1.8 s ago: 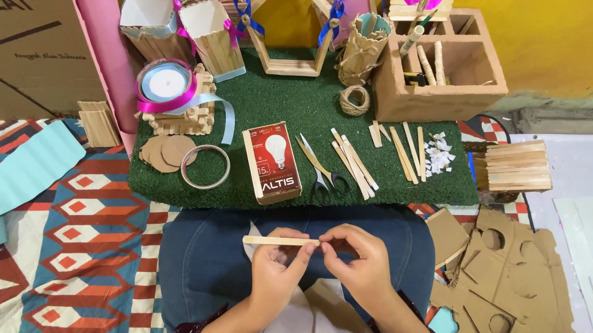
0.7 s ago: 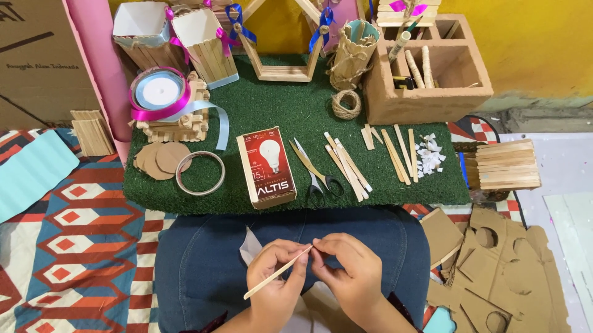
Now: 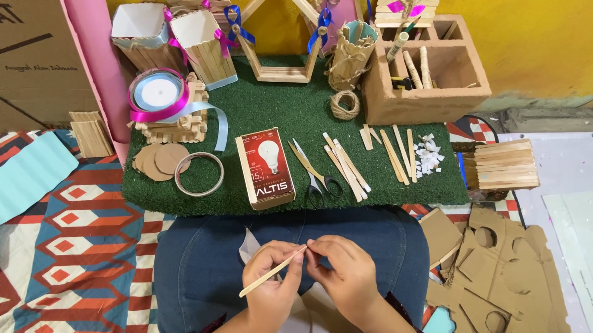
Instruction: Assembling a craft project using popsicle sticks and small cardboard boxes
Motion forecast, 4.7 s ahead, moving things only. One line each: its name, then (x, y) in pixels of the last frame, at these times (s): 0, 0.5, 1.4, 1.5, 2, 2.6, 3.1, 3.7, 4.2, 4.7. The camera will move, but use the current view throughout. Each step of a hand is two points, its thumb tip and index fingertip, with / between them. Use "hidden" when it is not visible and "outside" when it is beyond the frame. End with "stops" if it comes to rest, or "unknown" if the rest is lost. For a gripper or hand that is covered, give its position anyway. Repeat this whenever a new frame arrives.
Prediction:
wooden popsicle stick: (273, 271) (273, 273) (275, 283) (276, 284) (279, 290) (273, 275) (304, 289) (282, 280) (305, 292) (283, 278)
left hand: (302, 256)/(295, 266) (301, 258)/(295, 268) (303, 265)/(293, 274) (304, 266)/(294, 275) (305, 269)/(293, 278) (299, 258)/(290, 267) (314, 286)/(310, 269) (299, 271)/(299, 273) (314, 287)/(313, 276) (300, 271)/(299, 271)
right hand: (308, 257)/(313, 246) (308, 258)/(311, 248) (312, 262)/(313, 252) (311, 264)/(313, 254) (307, 265)/(312, 255) (313, 259)/(314, 247) (309, 257)/(315, 246) (318, 258)/(319, 249) (307, 263)/(319, 254) (323, 259)/(322, 248)

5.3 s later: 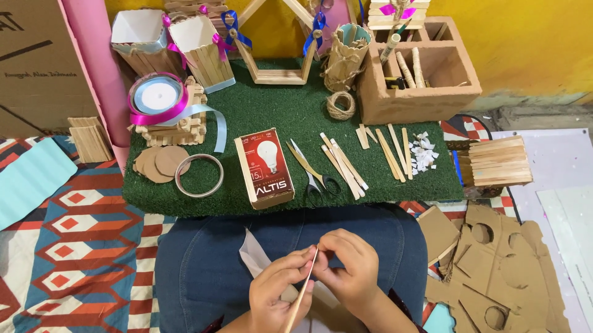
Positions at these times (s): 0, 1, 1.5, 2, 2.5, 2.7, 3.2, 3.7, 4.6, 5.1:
wooden popsicle stick: (302, 290) (276, 269) (274, 265) (275, 264) (274, 262) (272, 263) (281, 286) (282, 286) (277, 278) (294, 291)
left hand: (315, 283)/(313, 274) (297, 264)/(297, 264) (296, 262)/(295, 265) (297, 263)/(298, 260) (295, 260)/(298, 259) (292, 260)/(291, 261) (304, 273)/(297, 276) (306, 273)/(303, 274) (301, 265)/(295, 272) (309, 275)/(306, 274)

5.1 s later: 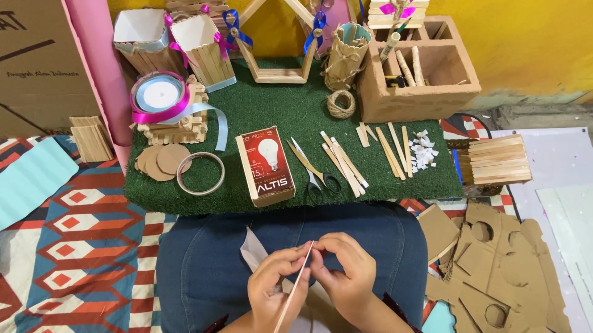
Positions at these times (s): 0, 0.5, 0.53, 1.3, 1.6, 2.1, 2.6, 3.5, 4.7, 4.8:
wooden popsicle stick: (294, 288) (279, 270) (279, 267) (241, 262) (275, 247) (261, 178) (249, 169) (246, 170) stops
small white tape backing scrap: hidden (321, 250) (324, 245) (423, 148) hidden hidden hidden hidden hidden hidden
left hand: (309, 272)/(306, 271) (297, 265)/(294, 271) (296, 263)/(294, 267) (263, 251)/(263, 244) (272, 227)/(277, 220) (243, 175)/(240, 148) (246, 173)/(229, 135) (240, 167)/(238, 140) (243, 175)/(237, 145) (242, 174)/(236, 144)
right hand: (307, 259)/(316, 249) (325, 256)/(326, 251) (329, 251)/(329, 247) (434, 158)/(426, 147) (392, 175)/(386, 167) (270, 183)/(263, 170) (250, 176)/(247, 164) (251, 167)/(248, 162) (265, 212)/(249, 194) (263, 216)/(245, 198)

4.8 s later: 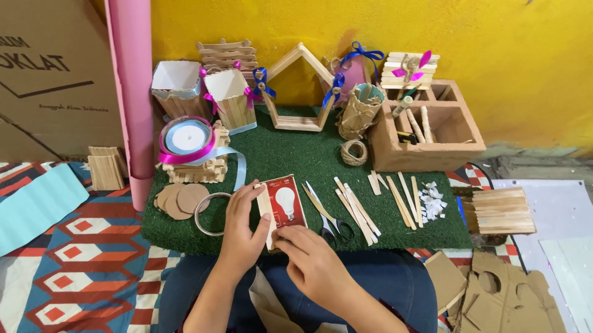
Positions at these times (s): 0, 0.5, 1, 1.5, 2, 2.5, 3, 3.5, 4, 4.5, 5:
wooden popsicle stick: (268, 216) (270, 216) (282, 217) stops
wooden popsicle stick: hidden hidden (366, 206) (334, 264) (325, 298) stops
left hand: (267, 217)/(263, 188) (269, 216)/(270, 195) (261, 237)/(250, 212) (326, 272)/(315, 236) (323, 303)/(325, 293) (326, 313)/(331, 299) (324, 313)/(329, 299) stops
right hand: (289, 263)/(274, 244) (332, 238)/(318, 225) (375, 219)/(375, 219) (344, 279)/(342, 269) (336, 289)/(330, 272) (333, 305)/(333, 282) (332, 305)/(332, 283) (330, 306)/(330, 288) stops

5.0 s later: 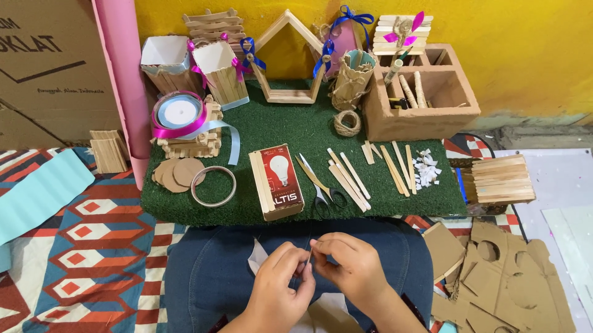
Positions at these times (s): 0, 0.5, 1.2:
left hand: (307, 273)/(312, 262) (309, 269)/(313, 258) (313, 269)/(316, 248)

